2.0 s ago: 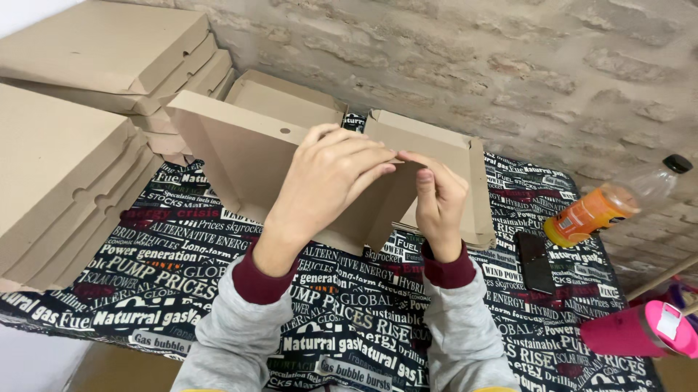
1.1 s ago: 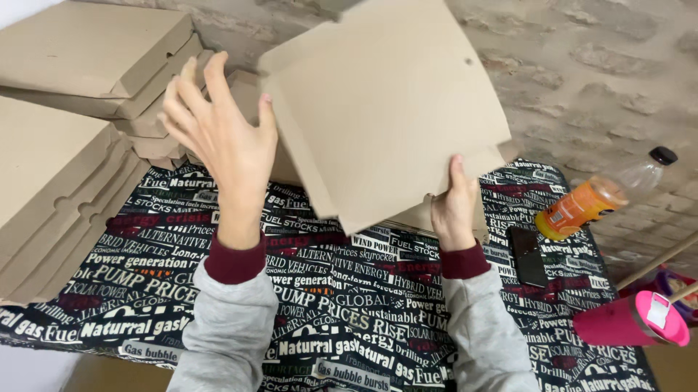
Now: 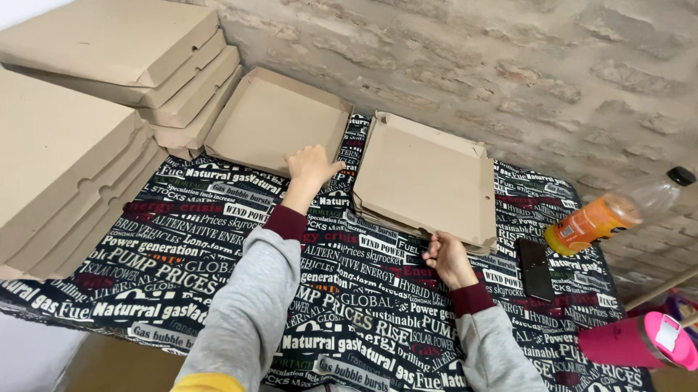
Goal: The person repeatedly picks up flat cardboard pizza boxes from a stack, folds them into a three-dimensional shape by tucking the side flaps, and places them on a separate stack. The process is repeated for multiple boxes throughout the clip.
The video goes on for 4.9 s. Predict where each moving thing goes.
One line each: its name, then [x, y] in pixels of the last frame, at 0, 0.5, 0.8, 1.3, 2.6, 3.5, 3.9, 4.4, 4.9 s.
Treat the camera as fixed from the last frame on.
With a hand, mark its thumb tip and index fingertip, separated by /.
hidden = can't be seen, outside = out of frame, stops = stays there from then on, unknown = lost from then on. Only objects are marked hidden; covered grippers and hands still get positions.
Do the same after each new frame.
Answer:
brown cardboard pizza box tray: [278, 125] [290, 131] [328, 130] [343, 165] [262, 169] [282, 186] [276, 185] [280, 182] [303, 189]
left hand: [344, 163]/[321, 159] [330, 161]/[330, 162] [329, 136]/[330, 141] [367, 164]/[367, 171] [321, 123]/[358, 112] [368, 167]/[375, 143] [371, 168]/[376, 149] [370, 159]/[371, 149] [367, 128]/[360, 120]
right hand: [438, 230]/[430, 237] [415, 232]/[408, 255] [410, 225]/[391, 231] [408, 159]/[376, 151] [378, 171]/[399, 131] [389, 158]/[397, 149] [389, 158]/[396, 155] [409, 156]/[404, 148] [396, 160]/[400, 154]

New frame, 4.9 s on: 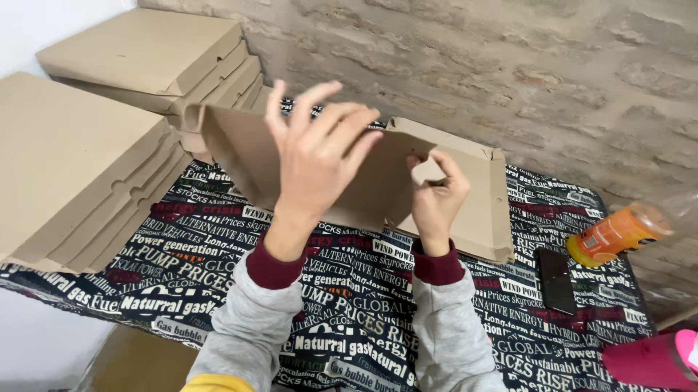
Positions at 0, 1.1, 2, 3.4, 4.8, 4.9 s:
brown cardboard pizza box tray: [311, 169] [366, 124] [293, 116] [288, 172] [319, 157] [320, 157]
left hand: [380, 126]/[373, 118] [267, 144]/[250, 136] [193, 71]/[202, 63] [377, 161]/[384, 150] [256, 86]/[235, 66] [257, 82]/[234, 61]
right hand: [410, 159]/[415, 153] [477, 139]/[486, 143] [420, 155]/[427, 131] [414, 162]/[410, 154] [537, 253]/[576, 250] [537, 253]/[576, 252]

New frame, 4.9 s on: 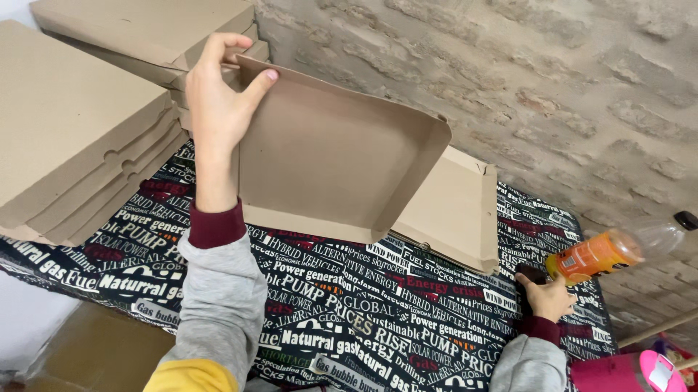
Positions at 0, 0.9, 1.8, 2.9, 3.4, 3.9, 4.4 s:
brown cardboard pizza box tray: [327, 158] [351, 166] [360, 173] [407, 194] [448, 175] [449, 193] [431, 197]
left hand: [273, 74]/[253, 50] [299, 67]/[288, 77] [317, 84]/[312, 87] [339, 105]/[340, 99] [369, 153]/[361, 126] [379, 193]/[383, 172] [370, 191]/[378, 174]
right hand: [515, 273]/[551, 275] [516, 274]/[553, 277] [515, 274]/[548, 275] [446, 262]/[444, 264] [469, 257]/[466, 258] [482, 260]/[501, 252] [476, 265]/[485, 252]

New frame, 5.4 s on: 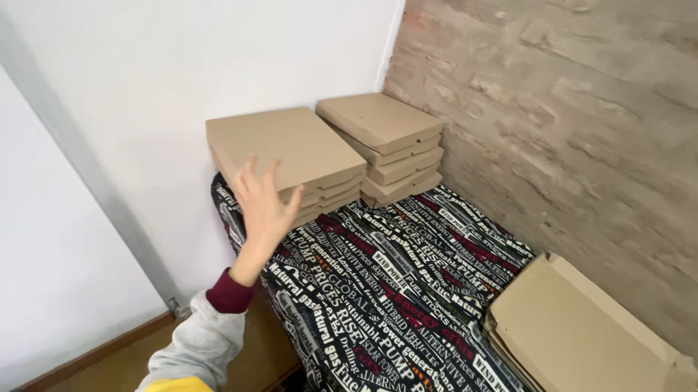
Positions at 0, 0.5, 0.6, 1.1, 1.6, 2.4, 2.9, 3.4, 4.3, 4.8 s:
brown cardboard pizza box lid: [284, 149] [279, 154] [276, 152] [466, 190] [470, 230] [471, 221] [485, 195] [506, 174] [510, 265] [489, 252]
left hand: [312, 194]/[295, 165] [258, 186]/[239, 169] [262, 189]/[240, 172] [454, 245]/[435, 226] [473, 281]/[472, 267] [449, 236]/[437, 234] [484, 192]/[478, 189] [511, 179]/[497, 167] [534, 255]/[527, 253] [566, 299]/[593, 295]

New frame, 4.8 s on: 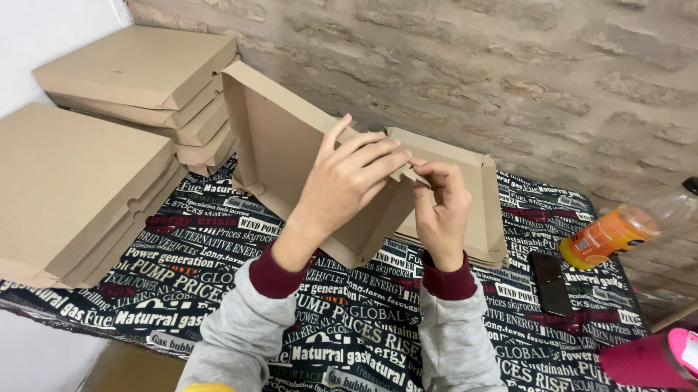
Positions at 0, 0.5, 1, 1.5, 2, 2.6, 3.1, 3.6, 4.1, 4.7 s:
brown cardboard pizza box lid: [316, 163] [303, 170] [302, 176] [315, 158] [292, 189] [286, 192] [286, 192] [320, 173] [304, 192] [288, 190]
left hand: [392, 170]/[406, 156] [385, 178]/[389, 170] [373, 187]/[381, 177] [213, 104]/[214, 88] [335, 168]/[363, 148] [395, 195]/[400, 170] [387, 192]/[393, 184] [232, 107]/[232, 106] [325, 163]/[348, 131] [395, 183]/[402, 166]
right hand: [419, 176]/[422, 171] [404, 185]/[409, 176] [403, 198]/[405, 177] [449, 169]/[454, 157] [406, 187]/[410, 174] [413, 180]/[415, 175] [422, 190]/[404, 174] [432, 197]/[444, 168] [410, 195]/[419, 175] [404, 182]/[416, 173]

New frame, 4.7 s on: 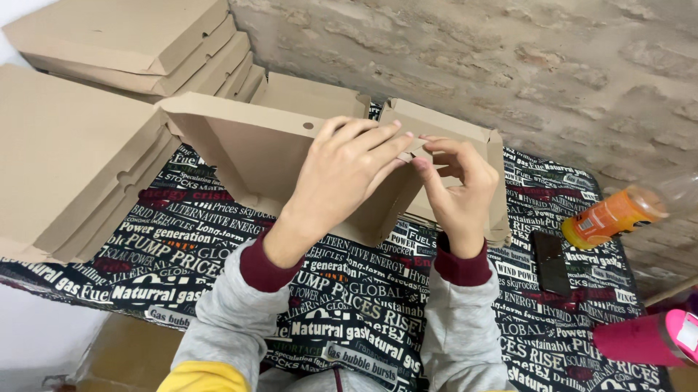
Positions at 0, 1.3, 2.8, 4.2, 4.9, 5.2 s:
brown cardboard pizza box lid: [289, 163] [307, 129] [283, 179] [383, 149] [436, 168] [442, 169]
left hand: [403, 158]/[411, 139] [182, 60]/[186, 83] [399, 147]/[390, 139] [307, 134]/[303, 112] [371, 171]/[370, 142] [378, 174]/[382, 159]
right hand: [412, 156]/[426, 147] [460, 155]/[461, 132] [433, 160]/[421, 157] [451, 200]/[449, 197] [498, 220]/[513, 201] [501, 214]/[505, 202]

